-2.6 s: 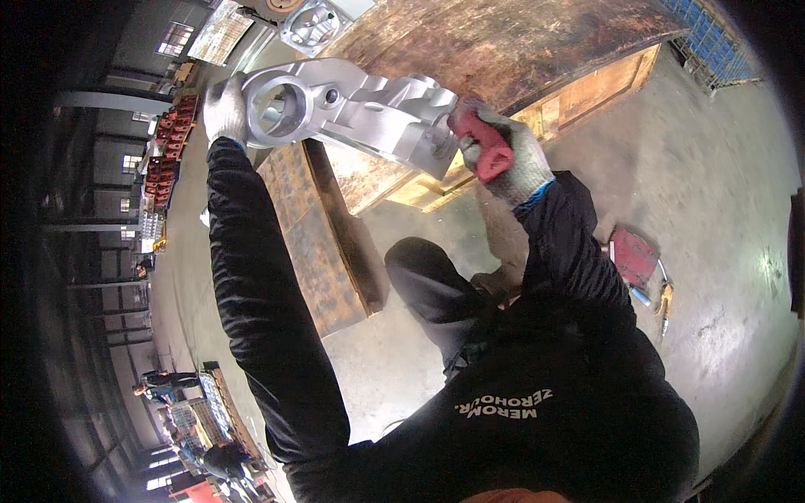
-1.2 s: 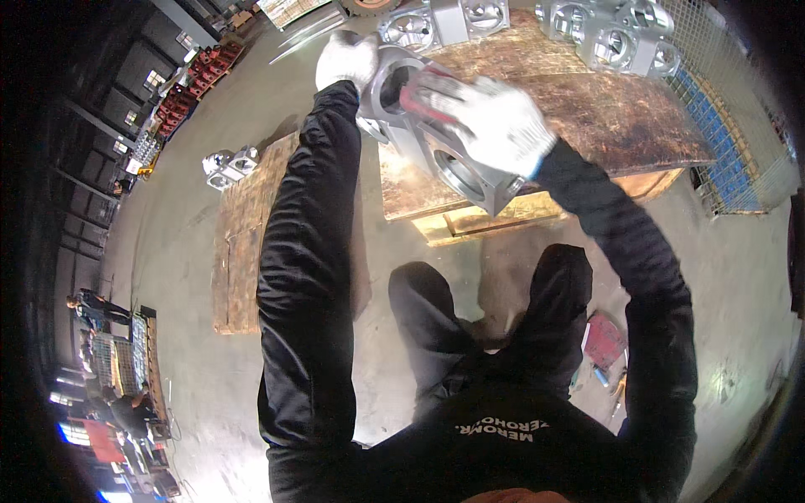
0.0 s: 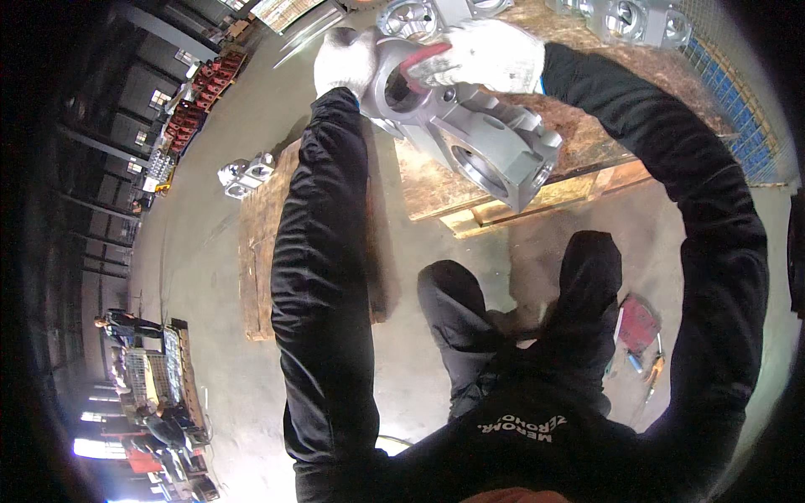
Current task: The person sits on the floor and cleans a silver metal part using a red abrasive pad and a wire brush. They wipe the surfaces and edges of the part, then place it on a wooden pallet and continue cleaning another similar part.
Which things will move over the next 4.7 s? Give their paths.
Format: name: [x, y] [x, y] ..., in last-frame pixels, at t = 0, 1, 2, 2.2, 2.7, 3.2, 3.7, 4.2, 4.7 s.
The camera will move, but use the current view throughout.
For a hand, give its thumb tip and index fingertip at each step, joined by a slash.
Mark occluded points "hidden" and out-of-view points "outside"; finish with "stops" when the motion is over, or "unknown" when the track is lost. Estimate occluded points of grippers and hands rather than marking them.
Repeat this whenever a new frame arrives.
silver cast metal housing: [455, 123] [438, 137] [433, 137] [433, 135] [437, 137] [437, 138] [438, 134] [442, 127] [442, 125]
red abrasive pad: [421, 65] [542, 191] [523, 220] [530, 181] [523, 202] [543, 228] [546, 190] [486, 63] [495, 72]
left hand: [367, 31]/[348, 37] [361, 42]/[356, 42] [373, 25]/[369, 24] [369, 26]/[363, 24] [369, 27]/[365, 24] [370, 26]/[366, 26] [373, 28]/[369, 28] [379, 30]/[376, 29] [382, 29]/[378, 26]
right hand: [457, 87]/[432, 77] [537, 187]/[530, 170] [532, 239]/[533, 203] [536, 197]/[535, 163] [522, 194]/[518, 180] [545, 215]/[539, 191] [548, 196]/[545, 158] [487, 75]/[488, 55] [496, 64]/[497, 53]

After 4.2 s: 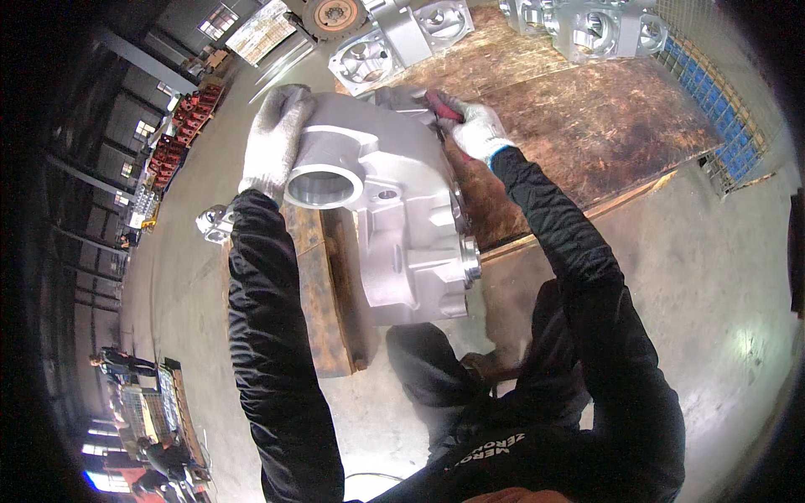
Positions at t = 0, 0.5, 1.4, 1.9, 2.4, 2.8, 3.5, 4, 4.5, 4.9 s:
silver cast metal housing: [387, 201] [387, 199] [386, 200] [400, 186] [379, 183] [367, 171] [364, 136] [379, 222] [300, 226] [265, 233]
red abrasive pad: [443, 107] [454, 114] [459, 107] [624, 265] [619, 381] [599, 367] stops
left hand: [309, 101]/[311, 96] [312, 99]/[312, 93] [313, 98]/[314, 91] [312, 86]/[301, 76] [293, 115]/[280, 97] [325, 115]/[309, 94] [374, 92]/[355, 89] [317, 210]/[345, 209] [284, 188]/[302, 201] [241, 206]/[254, 219]
right hand: [442, 124]/[442, 99] [452, 107]/[455, 93] [448, 103]/[453, 94] [616, 263]/[636, 234] [604, 381]/[627, 368] [629, 324]/[651, 316] [474, 165]/[414, 196] [454, 220]/[497, 205] [292, 197]/[316, 190] [278, 225]/[288, 211]

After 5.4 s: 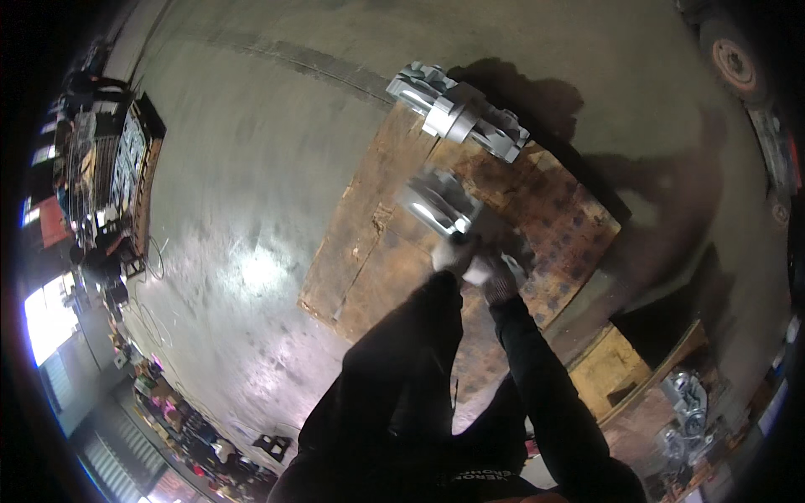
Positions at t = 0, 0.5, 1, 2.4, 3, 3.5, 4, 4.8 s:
silver cast metal housing: [465, 226] [430, 158] [426, 154] [448, 168] stops
silver cast metal housing: [687, 397] [687, 397] [687, 397] [687, 397] [687, 397] [687, 397] [674, 403] [621, 442]
left hand: [477, 237]/[466, 241] [420, 161]/[421, 162] [415, 161]/[413, 168] [457, 301]/[454, 293] [627, 375]/[638, 357] [652, 374]/[654, 364] [642, 383]/[649, 370] [619, 431]/[617, 424]
right hand: [487, 249]/[479, 240] [447, 178]/[464, 165] [433, 188]/[438, 169] [546, 391]/[543, 389] [528, 468]/[524, 465] [568, 444]/[568, 440] [540, 442]/[540, 437] [528, 447]/[531, 444]

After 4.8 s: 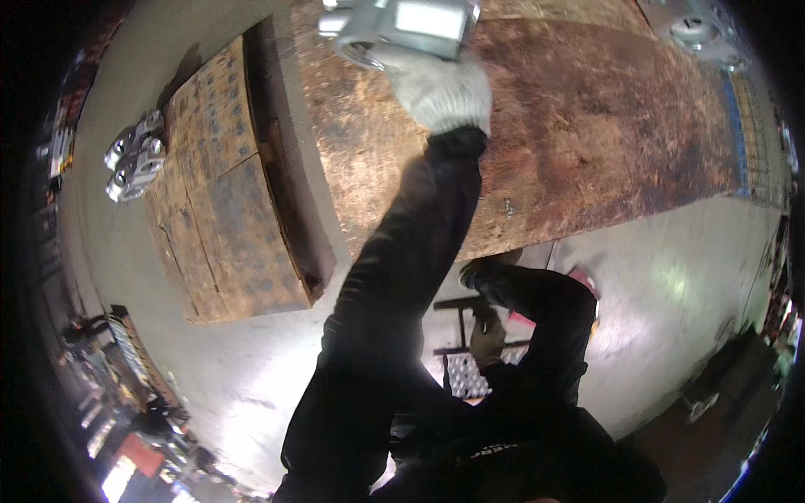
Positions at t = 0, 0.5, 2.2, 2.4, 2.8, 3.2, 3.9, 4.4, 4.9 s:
silver cast metal housing: [402, 28] [490, 202] hidden hidden [402, 151] [549, 207] [554, 264] [585, 297] [584, 252]
metal file with green handle: hidden hidden [545, 288] [545, 288] [559, 287] [599, 300] [595, 170] [597, 139] [590, 183]
left hand: [463, 53]/[371, 49] [459, 187]/[370, 211] unknown
right hand: [478, 315]/[476, 304] [595, 237]/[607, 229] [551, 329]/[558, 325] [538, 318]/[546, 315] [553, 304]/[550, 303] [596, 306]/[586, 306] [569, 261]/[602, 236] [581, 241]/[614, 210] [577, 287]/[602, 264]

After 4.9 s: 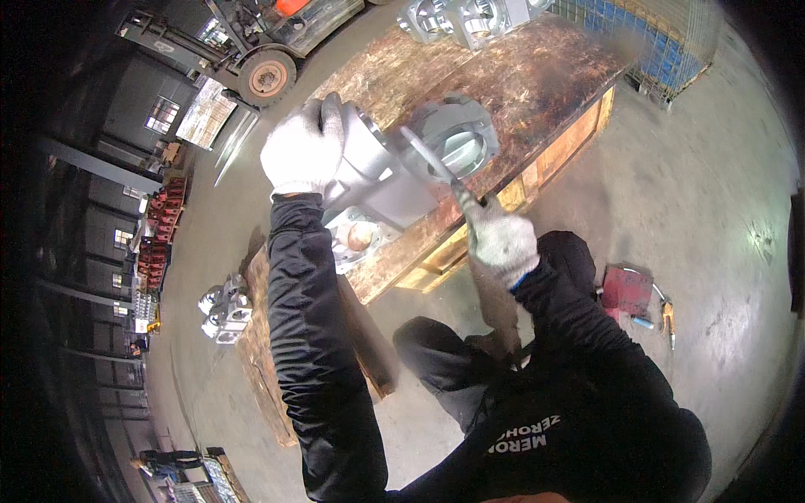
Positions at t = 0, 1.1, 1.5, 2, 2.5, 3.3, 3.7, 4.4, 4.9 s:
silver cast metal housing: [392, 176] [394, 179] [392, 179] [392, 179] [390, 168] [392, 169] [390, 167] [396, 170] [393, 204]
metal file with green handle: [434, 161] [467, 113] [489, 122] [491, 109] [459, 103] [449, 105] [450, 105] [458, 112] [466, 126]
left hand: [332, 97]/[322, 109] [335, 108]/[324, 110] [334, 109]/[326, 113] [301, 116]/[292, 117] [301, 124]/[301, 130] [296, 132]/[298, 132] [292, 137]/[297, 137] [335, 194]/[329, 174] [388, 264]/[378, 237]
right hand: [472, 217]/[460, 187] [497, 165]/[488, 138] [521, 171]/[506, 143] [527, 137]/[515, 122] [499, 119]/[485, 110] [492, 122]/[479, 108] [488, 126]/[475, 110] [497, 123]/[481, 113] [510, 167]/[491, 143]

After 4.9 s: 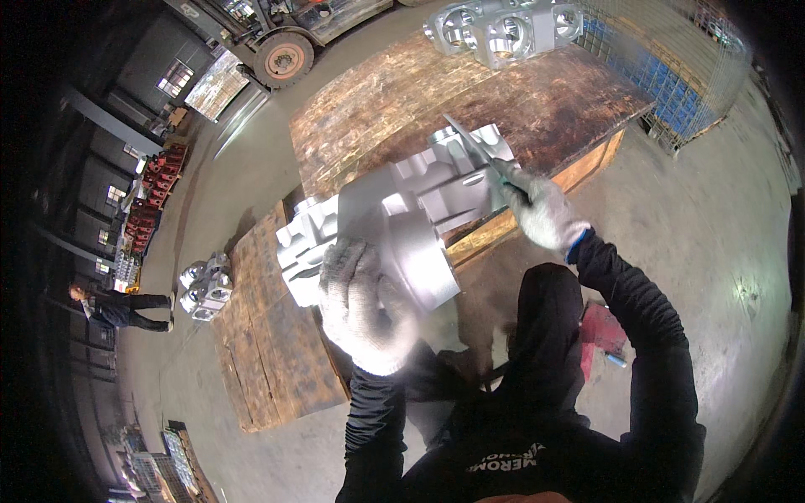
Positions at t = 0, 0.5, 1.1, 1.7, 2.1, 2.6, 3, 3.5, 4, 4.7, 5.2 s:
silver cast metal housing: [392, 220] [396, 233] [391, 236] [389, 206] [393, 186] [392, 183] [393, 179] [393, 181] [394, 180] [388, 190] [360, 212]
metal file with green handle: [475, 146] [450, 166] [404, 162] [434, 158] [394, 194] [401, 172] [401, 178] [407, 178] [393, 156] [411, 156] [377, 116]
left hand: [378, 280]/[372, 252] [389, 301]/[386, 274] [386, 299]/[383, 273] [326, 193]/[330, 174] [312, 118]/[311, 122] [310, 117]/[308, 120] [309, 120]/[311, 119] [308, 132]/[311, 131] [310, 153]/[314, 147] [320, 168]/[316, 165] [337, 155]/[325, 156]
right hand: [513, 197]/[498, 169] [501, 205]/[476, 177] [449, 194]/[435, 183] [459, 193]/[453, 181] [389, 258]/[404, 219] [385, 225]/[377, 214] [390, 220]/[392, 202] [423, 215]/[409, 207] [433, 203]/[417, 207] [459, 186]/[445, 183] [448, 155]/[431, 140]

